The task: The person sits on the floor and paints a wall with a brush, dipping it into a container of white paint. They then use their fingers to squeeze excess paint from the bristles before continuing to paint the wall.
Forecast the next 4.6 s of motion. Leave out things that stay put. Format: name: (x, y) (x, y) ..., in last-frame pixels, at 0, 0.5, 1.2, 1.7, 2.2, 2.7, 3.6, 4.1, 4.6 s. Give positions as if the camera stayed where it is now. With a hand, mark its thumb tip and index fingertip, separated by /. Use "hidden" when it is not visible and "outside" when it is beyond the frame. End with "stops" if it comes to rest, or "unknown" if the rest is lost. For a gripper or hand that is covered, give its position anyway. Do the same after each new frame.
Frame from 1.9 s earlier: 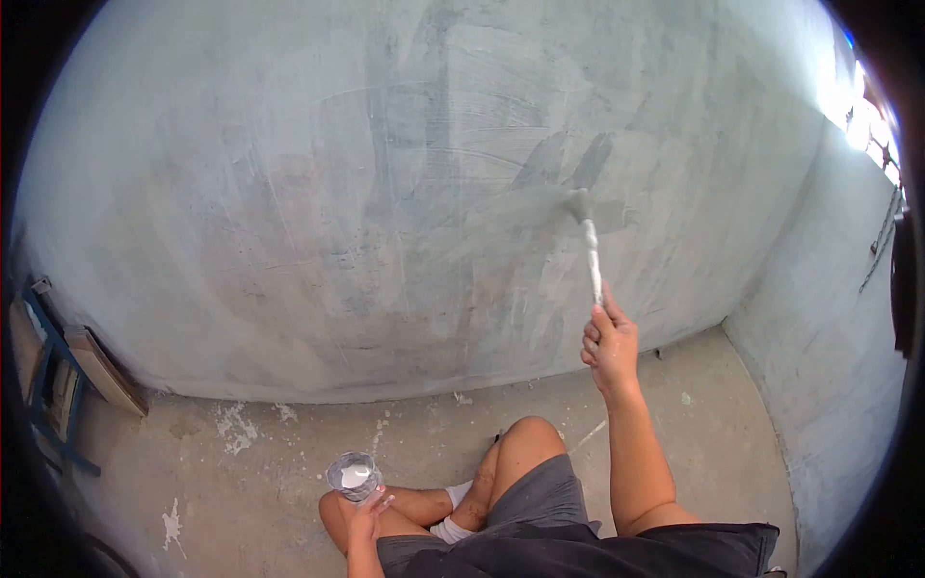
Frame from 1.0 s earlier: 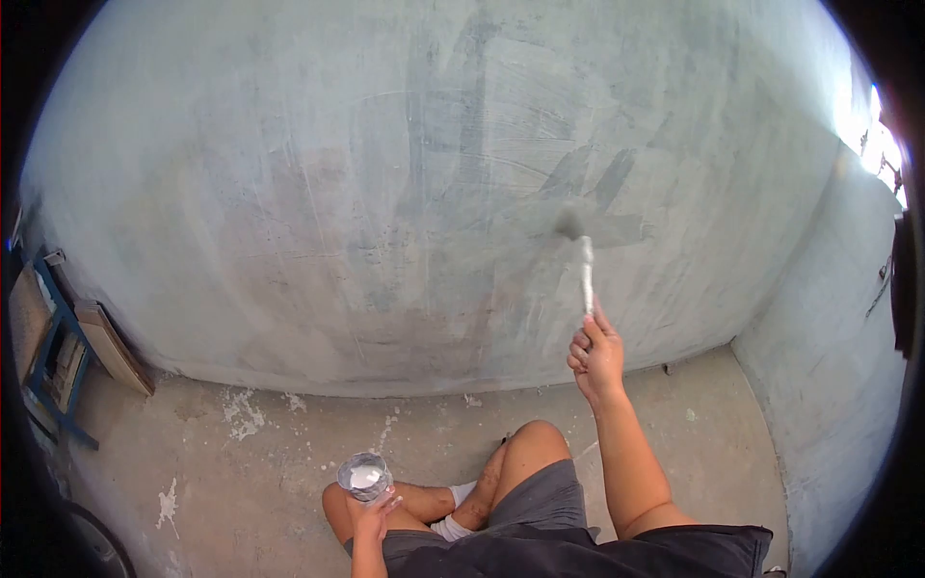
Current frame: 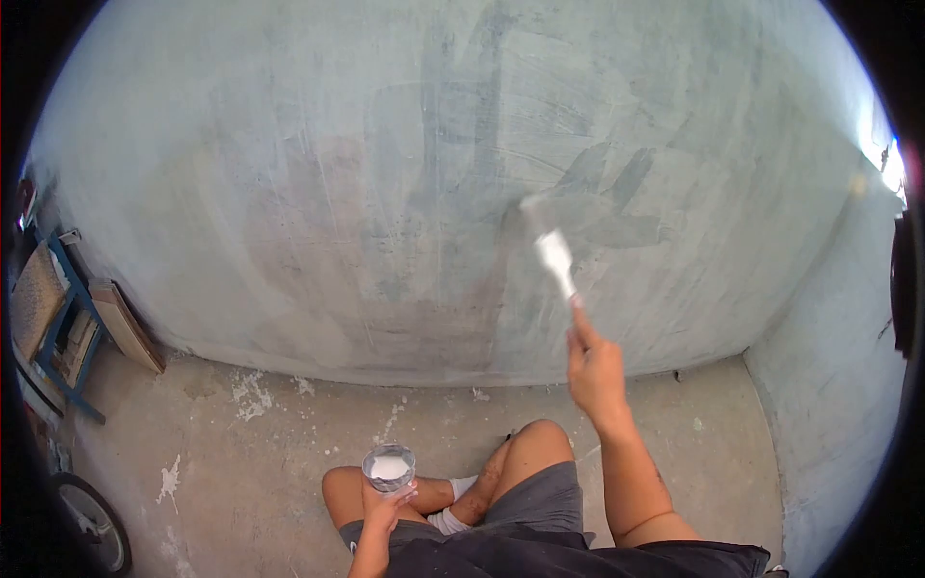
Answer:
white-stained paintbrush: (561, 270) (507, 349) (546, 274) (496, 388) (534, 292) (497, 395) (469, 349) (478, 353) (498, 325)
clear plastic paint cup: (389, 470) (398, 465) (400, 466) (396, 465) (400, 463) (396, 468) (393, 477) (358, 477) (352, 474)
left hand: (412, 487)/(390, 464) (422, 484)/(397, 459) (424, 484)/(400, 460) (420, 483)/(395, 458) (423, 481)/(400, 457) (418, 486)/(394, 463) (417, 494)/(396, 471) (384, 493)/(357, 468) (379, 490)/(342, 464)
right hand: (574, 338)/(576, 303) (518, 389)/(519, 365) (551, 340)/(553, 305) (503, 415)/(506, 394) (542, 343)/(542, 323) (497, 413)/(499, 399) (470, 386)/(474, 369) (479, 373)/(477, 361) (494, 372)/(505, 349)

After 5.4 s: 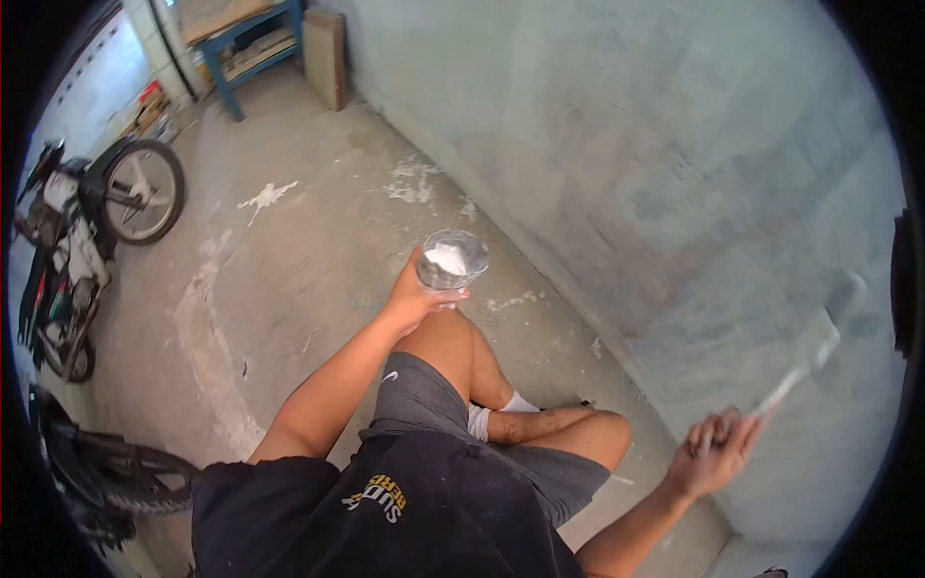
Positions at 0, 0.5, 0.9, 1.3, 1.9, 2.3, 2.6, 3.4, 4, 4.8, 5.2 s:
white-stained paintbrush: (798, 371) (617, 366) (667, 390) (622, 325) (657, 358) (657, 341) (511, 216) (574, 259) (698, 424) (573, 335) (723, 499)
clear plastic paint cup: (452, 260) (441, 233) (453, 235) (455, 251) (453, 283) (403, 303) (353, 312) (369, 319) (385, 316) (348, 312) (386, 302)
left hand: (464, 298)/(441, 250) (467, 267)/(427, 227) (472, 269)/(437, 225) (475, 285)/(446, 240) (470, 314)/(446, 274) (422, 331)/(403, 295) (379, 335)/(357, 309) (395, 349)/(378, 319) (403, 341)/(385, 313) (371, 335)/(352, 308) (403, 324)/(386, 297)
right hand: (748, 418)/(768, 398) (606, 386)/(613, 376) (638, 434)/(654, 417) (603, 371)/(613, 353) (636, 378)/(649, 372) (634, 343)/(642, 342) (502, 245)/(511, 232) (552, 275)/(550, 270) (679, 442)/(677, 436) (584, 373)/(583, 353) (707, 497)/(711, 494)

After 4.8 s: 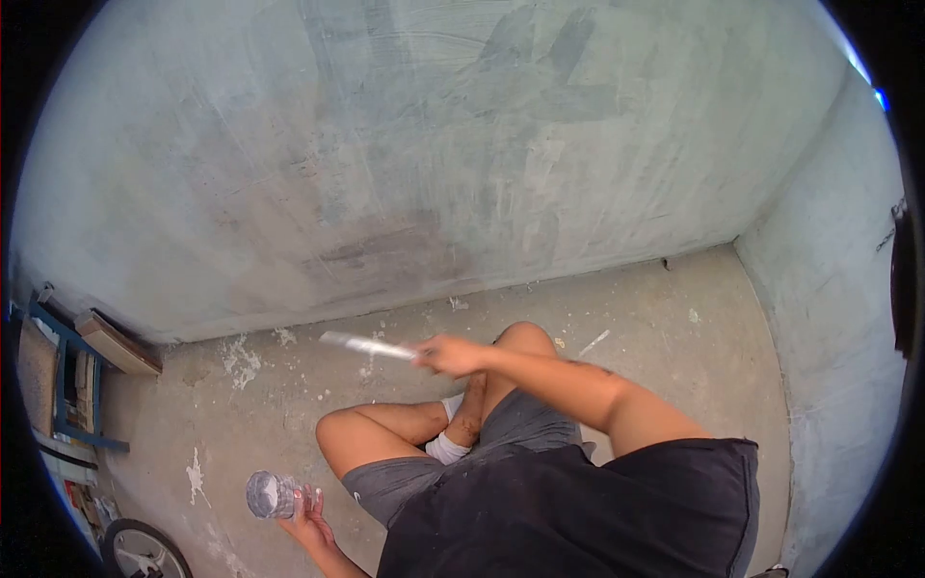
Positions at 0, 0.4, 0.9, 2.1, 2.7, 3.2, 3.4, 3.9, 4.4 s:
white-stained paintbrush: (384, 350) (654, 275) (364, 380) (369, 349) (578, 286) (372, 327) (526, 283) (403, 305) (502, 271)
clear plastic paint cup: (275, 496) (282, 466) (273, 475) (246, 481) (230, 473) (228, 512) (230, 497) (235, 488) (236, 499)
left hand: (297, 493)/(276, 490) (302, 467)/(281, 462) (299, 472)/(275, 466) (274, 477)/(249, 470) (255, 471)/(232, 464) (244, 508)/(230, 504) (249, 493)/(232, 489) (258, 483)/(236, 477) (255, 495)/(236, 490)
right hand: (421, 360)/(409, 348) (640, 291)/(641, 284) (398, 398)/(386, 381) (400, 378)/(391, 356) (549, 295)/(565, 292) (401, 357)/(398, 335) (510, 315)/(516, 306) (401, 336)/(407, 321) (514, 307)/(518, 290)

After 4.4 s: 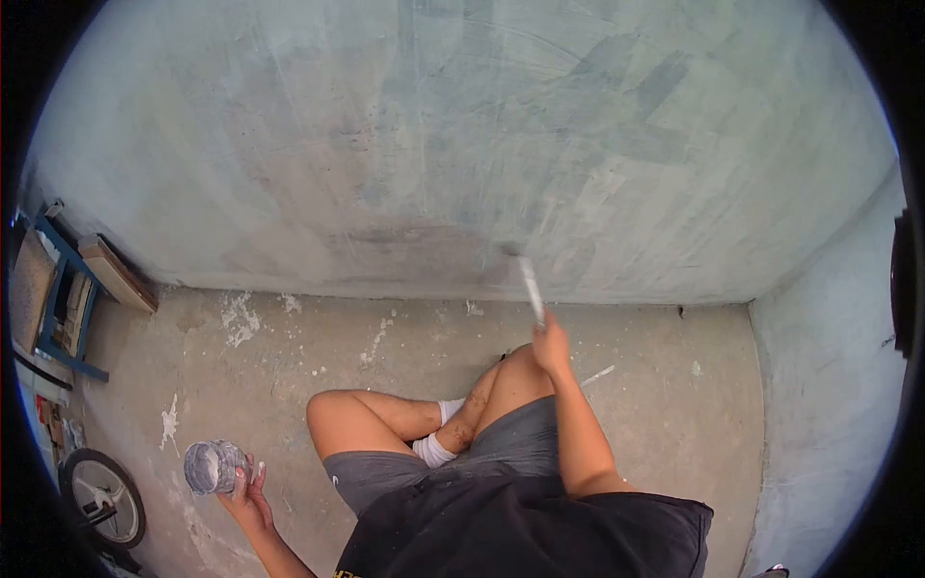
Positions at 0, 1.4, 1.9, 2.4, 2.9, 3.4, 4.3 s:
white-stained paintbrush: (532, 289) (610, 303) (526, 336) (456, 402) (407, 417) (366, 432) (377, 423)
clear plastic paint cup: (215, 468) (265, 418) (275, 422) (308, 432) (320, 413) (341, 418) (330, 421)
left hand: (236, 468)/(216, 458) (301, 431)/(269, 404) (313, 433)/(276, 409) (339, 445)/(276, 411) (353, 429)/(291, 388) (360, 433)/(310, 396) (353, 437)/(297, 399)
right hand: (537, 327)/(543, 311) (594, 343)/(600, 327) (550, 371)/(546, 346) (521, 433)/(508, 414) (495, 432)/(467, 420) (437, 449)/(409, 410) (447, 445)/(415, 405)

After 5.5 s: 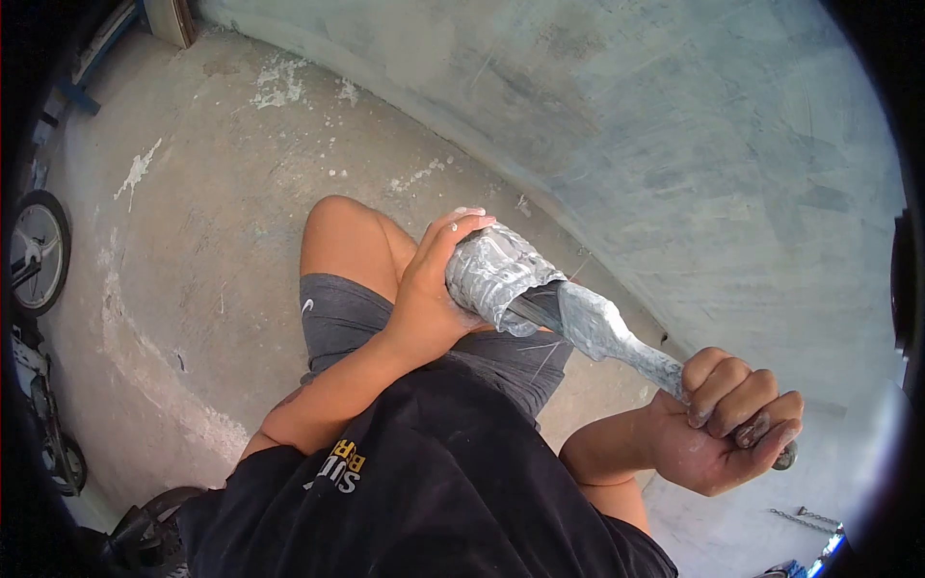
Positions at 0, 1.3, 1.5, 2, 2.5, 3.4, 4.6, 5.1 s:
white-stained paintbrush: (629, 347) (632, 343) (639, 347) (636, 345) (634, 348) (621, 357) (635, 362) (628, 371)
clear plastic paint cup: (499, 275) (509, 278) (509, 278) (507, 280) (511, 287) (510, 294) stops
left hand: (505, 311)/(493, 222) (516, 310)/(503, 223) (514, 314)/(502, 225) (512, 327)/(498, 228) (514, 322)/(506, 237) (513, 325)/(507, 245) (509, 329)/(504, 251) (514, 331)/(508, 253)
right hand: (794, 435)/(749, 432) (773, 448)/(738, 430) (777, 430)/(740, 430) (783, 391)/(743, 404) (778, 380)/(737, 397) (742, 380)/(705, 398) (759, 408)/(728, 416) (732, 425)/(704, 424)

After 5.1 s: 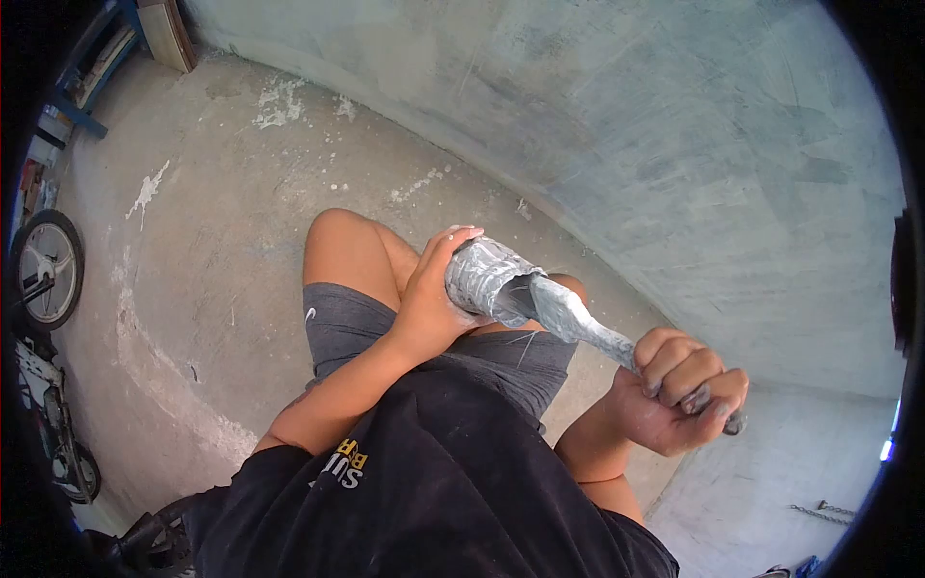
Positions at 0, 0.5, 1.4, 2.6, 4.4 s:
white-stained paintbrush: (604, 338) (608, 331) (632, 359) (662, 354) (624, 308)
clear plastic paint cup: (491, 280) (487, 280) (510, 282) (538, 267) (531, 257)
left hand: (497, 315)/(482, 232) (496, 314)/(477, 233) (514, 319)/(507, 233) (548, 304)/(538, 223) (539, 293)/(535, 216)
right hand: (734, 394)/(701, 397) (621, 326)/(621, 324) (613, 355)/(628, 330) (643, 355)/(660, 346) (630, 297)/(631, 297)

